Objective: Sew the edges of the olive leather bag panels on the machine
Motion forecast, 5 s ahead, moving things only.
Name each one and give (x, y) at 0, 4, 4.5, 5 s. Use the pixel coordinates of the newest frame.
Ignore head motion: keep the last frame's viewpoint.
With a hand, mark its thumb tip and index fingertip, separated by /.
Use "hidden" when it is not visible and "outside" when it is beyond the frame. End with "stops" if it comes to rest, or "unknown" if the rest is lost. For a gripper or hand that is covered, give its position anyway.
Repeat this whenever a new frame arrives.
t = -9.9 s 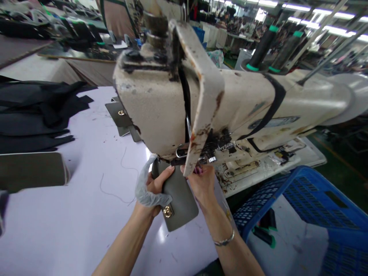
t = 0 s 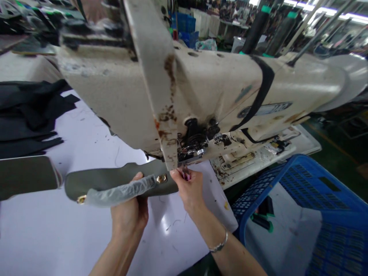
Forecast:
olive leather bag panel with wrapped handle: (121, 182) (122, 197) (170, 214) (184, 203)
pink thread snips: (185, 175) (178, 171) (184, 168) (190, 166)
right hand: (173, 169)/(178, 183) (166, 160)/(162, 170) (171, 164)/(174, 177) (173, 164)/(179, 174)

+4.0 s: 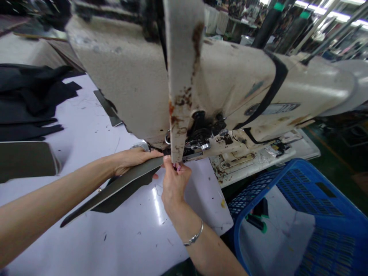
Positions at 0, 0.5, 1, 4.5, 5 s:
olive leather bag panel with wrapped handle: (121, 188) (168, 208) (182, 198) (131, 164) (131, 164)
olive leather bag panel with wrapped handle: hidden hidden hidden outside (107, 202)
pink thread snips: (178, 166) (184, 163) (190, 162) hidden (189, 187)
right hand: (167, 155)/(162, 164) (171, 159)/(173, 172) (173, 159)/(179, 170) (180, 196)/(179, 173) (167, 184)/(163, 181)

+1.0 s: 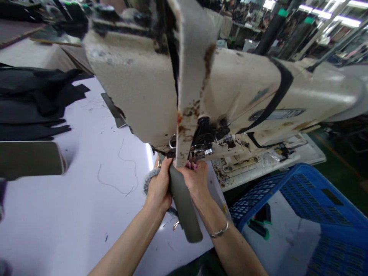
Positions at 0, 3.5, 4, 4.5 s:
olive leather bag panel with wrapped handle: (183, 201) (134, 166) (134, 166) hidden
olive leather bag panel with wrapped handle: hidden outside (110, 203) (138, 160)
pink thread snips: (192, 165) hidden (191, 190) (184, 184)
left hand: (173, 157)/(170, 160) outside/(64, 216) (8, 190)/(69, 171) (141, 163)/(139, 155)
right hand: (176, 162)/(181, 172) (181, 199)/(181, 175) (169, 187)/(165, 184) (163, 179)/(164, 187)

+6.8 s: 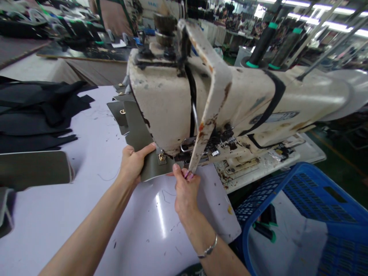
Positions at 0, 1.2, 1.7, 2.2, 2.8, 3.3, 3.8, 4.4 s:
olive leather bag panel with wrapped handle: (144, 170) (144, 170) (144, 170) (144, 170) (136, 167) (136, 159) (139, 154) (117, 86)
olive leather bag panel with wrapped handle: (144, 142) (104, 164) (110, 201) (143, 192) (134, 199) stops
pink thread snips: (189, 176) (193, 171) (195, 178) (198, 172) (161, 186) (161, 169) (158, 170) (157, 182)
right hand: (174, 163)/(177, 180) (177, 163)/(179, 175) (182, 173)/(189, 191) (182, 167)/(185, 180) (157, 183)/(147, 180) (165, 159)/(152, 160) (162, 159)/(148, 161) (158, 166)/(147, 174)

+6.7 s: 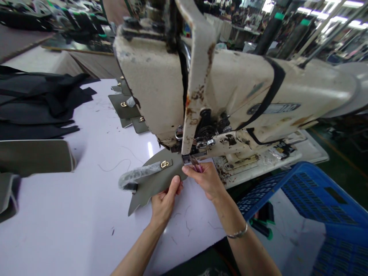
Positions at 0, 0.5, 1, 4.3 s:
olive leather bag panel with wrapped handle: (154, 178) (155, 178) (156, 178) (128, 169)
pink thread snips: (197, 166) (198, 167) (193, 175) (185, 168)
right hand: (182, 169)/(186, 176) (185, 169)/(188, 180) (183, 174)/(186, 187) (174, 153)/(169, 165)

